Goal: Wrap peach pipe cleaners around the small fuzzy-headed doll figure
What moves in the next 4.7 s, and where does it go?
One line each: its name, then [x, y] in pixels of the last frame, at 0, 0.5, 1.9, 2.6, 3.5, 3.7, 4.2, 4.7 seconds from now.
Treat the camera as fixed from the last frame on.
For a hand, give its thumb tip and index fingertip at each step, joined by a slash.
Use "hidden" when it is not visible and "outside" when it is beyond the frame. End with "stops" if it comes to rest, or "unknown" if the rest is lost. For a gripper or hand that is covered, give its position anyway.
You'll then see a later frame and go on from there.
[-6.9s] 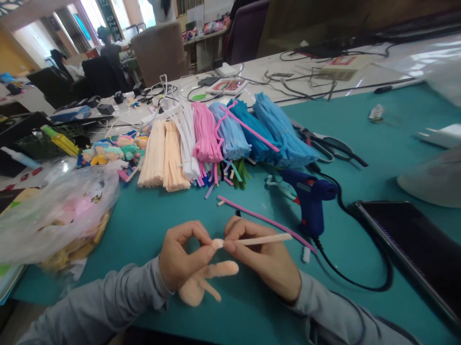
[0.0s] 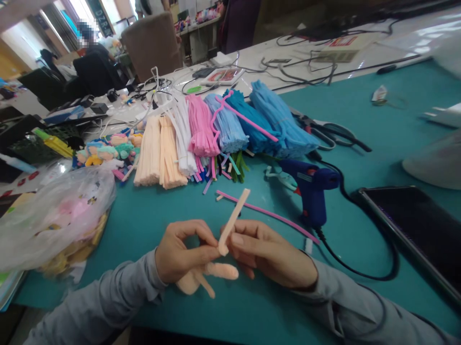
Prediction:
peach pipe-cleaner doll figure: [198, 272] [193, 229] [186, 231] [185, 232] [188, 230] [189, 231] [194, 235] [216, 268]
peach pipe cleaner: [233, 219] [248, 281] [262, 303] [253, 305] [253, 305] [255, 303] [263, 262] [233, 235]
left hand: [223, 249]/[215, 251] [204, 238]/[214, 247] [211, 248]/[219, 259] [212, 256]/[219, 264] [210, 252]/[219, 260] [211, 249]/[220, 257] [212, 246]/[216, 254] [216, 256]/[222, 268]
right hand: [226, 236]/[221, 246] [221, 241]/[221, 243] [222, 259]/[224, 261] [221, 266]/[226, 267] [222, 256]/[225, 258] [218, 255]/[225, 258] [232, 254]/[234, 264] [225, 249]/[231, 250]

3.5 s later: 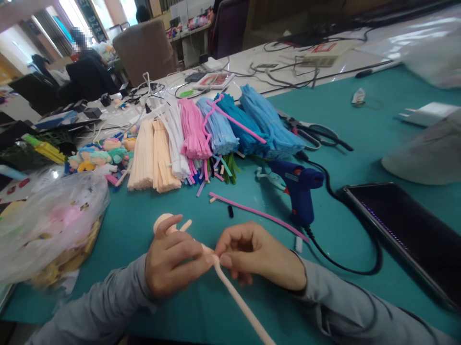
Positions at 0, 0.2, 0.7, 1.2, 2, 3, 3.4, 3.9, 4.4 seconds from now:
peach pipe-cleaner doll figure: [180, 233] [181, 234] [187, 238] [208, 270] [202, 258] [197, 262] [203, 276] [205, 272] [201, 266]
peach pipe cleaner: [243, 305] [246, 303] [252, 261] [225, 236] [239, 245] [242, 263] [233, 237] [229, 230] [238, 243]
left hand: [202, 254]/[211, 261] [203, 251]/[212, 259] [204, 248]/[208, 255] [208, 258]/[213, 270] [205, 240]/[205, 240] [209, 237]/[203, 243] [214, 254]/[209, 261] [218, 256]/[212, 257] [212, 245]/[205, 248]
right hand: [213, 258]/[218, 260] [210, 256]/[218, 260] [222, 255]/[225, 265] [217, 250]/[223, 251] [212, 246]/[228, 254] [223, 249]/[212, 256] [212, 248]/[215, 255] [211, 249]/[221, 246] [212, 238]/[220, 254]

